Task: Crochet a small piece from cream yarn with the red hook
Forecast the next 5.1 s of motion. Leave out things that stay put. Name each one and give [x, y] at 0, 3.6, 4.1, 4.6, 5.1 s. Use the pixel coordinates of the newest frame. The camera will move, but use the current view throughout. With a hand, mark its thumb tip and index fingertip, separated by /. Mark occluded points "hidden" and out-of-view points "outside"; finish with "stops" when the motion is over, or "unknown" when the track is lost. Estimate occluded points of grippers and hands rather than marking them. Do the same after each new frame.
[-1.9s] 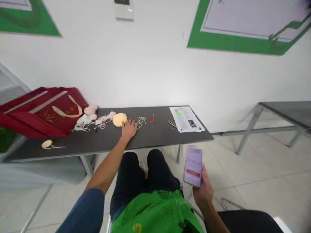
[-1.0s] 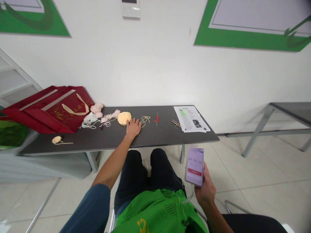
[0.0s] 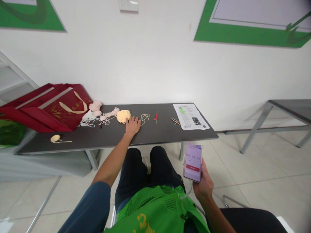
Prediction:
red crochet hook: [156, 116] hidden [155, 114] [150, 108] [151, 106]
cream yarn strand: [145, 118] hidden [146, 115] [144, 112] [145, 110]

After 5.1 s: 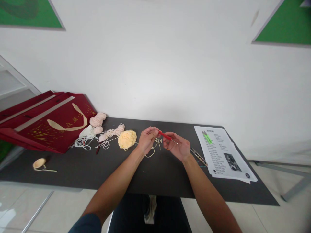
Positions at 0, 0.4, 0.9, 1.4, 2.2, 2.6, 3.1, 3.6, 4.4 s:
red crochet hook: [166, 136] [163, 137] [172, 134] [177, 134] [178, 127] [180, 116] [181, 115] [185, 116] [186, 114]
cream yarn strand: [156, 141] [156, 142] [156, 143] [158, 144] [165, 127] [162, 118] [160, 111] [167, 115] [165, 111]
left hand: [159, 131]/[158, 131] [161, 132]/[162, 132] [161, 134]/[161, 139] [159, 140]/[162, 140] [165, 125]/[166, 126] [161, 119]/[160, 119] [148, 103]/[155, 95] [157, 121]/[168, 117] [168, 112]/[165, 105]
right hand: [174, 134]/[166, 135] [162, 141]/[161, 140] [170, 132]/[170, 133] [176, 129]/[175, 134] [167, 125]/[166, 127] [166, 113]/[167, 117] [166, 111]/[168, 115] [170, 110]/[170, 113] [177, 106]/[172, 110]

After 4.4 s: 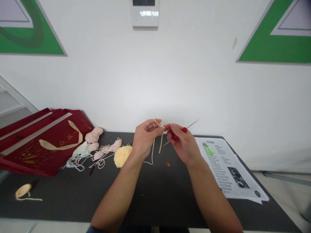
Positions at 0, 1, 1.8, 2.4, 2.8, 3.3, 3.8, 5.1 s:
red crochet hook: [183, 131] [190, 135] [188, 134] [186, 129] [187, 129] [187, 129] [180, 132] [180, 132]
right hand: [174, 123]/[169, 127] [180, 132]/[181, 128] [178, 130]/[178, 127] [180, 126]/[179, 125] [180, 127]/[179, 125] [179, 127]/[179, 125] [173, 131]/[172, 128] [171, 131]/[172, 127]

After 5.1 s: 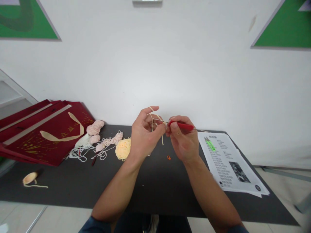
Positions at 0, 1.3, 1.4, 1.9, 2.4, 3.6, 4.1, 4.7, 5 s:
red crochet hook: [182, 126] [181, 125] [180, 125] [181, 125] [182, 132] [188, 121] stops
cream yarn strand: [162, 122] [163, 125] [163, 125] [164, 124] [165, 122] [163, 123] [160, 124] [156, 134] [156, 135]
left hand: [166, 125]/[159, 108] [166, 126]/[159, 111] [166, 126]/[162, 115] [168, 125]/[157, 103] [167, 120]/[154, 103] [165, 126]/[156, 105] [162, 126]/[156, 106] [158, 133]/[165, 115] [156, 135]/[167, 118]
right hand: [171, 124]/[172, 120] [172, 123]/[171, 121] [172, 122]/[171, 121] [170, 122]/[171, 121] [169, 126]/[170, 122] [181, 122]/[185, 120] [184, 121]/[188, 121] [183, 123]/[185, 122] [182, 124]/[185, 123]

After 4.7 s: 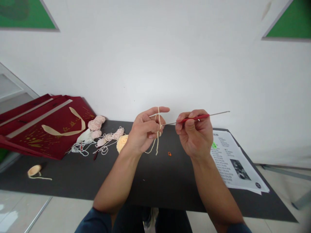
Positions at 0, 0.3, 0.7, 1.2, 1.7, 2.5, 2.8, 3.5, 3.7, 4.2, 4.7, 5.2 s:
red crochet hook: [196, 118] [195, 118] [190, 116] [184, 117] [184, 118] [184, 117] [184, 117] [186, 118] stops
cream yarn strand: [159, 130] [159, 131] [161, 128] [166, 117] [166, 117] [166, 118] [166, 118] [165, 121] stops
left hand: [162, 129]/[169, 110] [159, 131]/[171, 114] [165, 127]/[169, 113] [169, 117]/[162, 100] [171, 119]/[164, 102] [171, 119]/[164, 106] [170, 119]/[163, 106] [169, 125]/[168, 111] [170, 125]/[167, 111] [170, 122]/[164, 102] [169, 123]/[164, 105] [168, 123]/[163, 106]
right hand: [189, 119]/[191, 118] [188, 119]/[191, 118] [185, 114]/[186, 115] [181, 113]/[180, 113] [181, 114]/[180, 115] [181, 114]/[181, 115] stops

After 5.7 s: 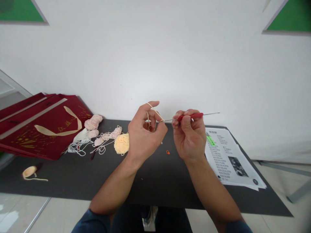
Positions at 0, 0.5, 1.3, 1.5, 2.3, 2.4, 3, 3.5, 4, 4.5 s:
red crochet hook: [190, 116] [191, 116] [198, 123] [197, 130] [189, 133] [190, 133] [196, 123] [197, 113] [186, 117] [189, 117]
cream yarn strand: [162, 121] [162, 121] [159, 120] [159, 119] [157, 114] [158, 115] [161, 121] [170, 127] [166, 120] [168, 123]
left hand: [164, 124]/[160, 103] [163, 124]/[160, 105] [160, 123]/[156, 104] [160, 122]/[156, 105] [159, 115]/[150, 103] [158, 116]/[151, 103] [160, 123]/[161, 111] [172, 130]/[170, 116] [171, 123]/[163, 109] [171, 125]/[164, 104]
right hand: [185, 114]/[187, 115] [186, 114]/[188, 115] [186, 121]/[193, 119] [181, 127]/[189, 126] [176, 130]/[183, 125] [177, 129]/[185, 125] [186, 118]/[188, 117] [197, 107]/[188, 116] [185, 111]/[181, 114] [188, 112]/[184, 117]

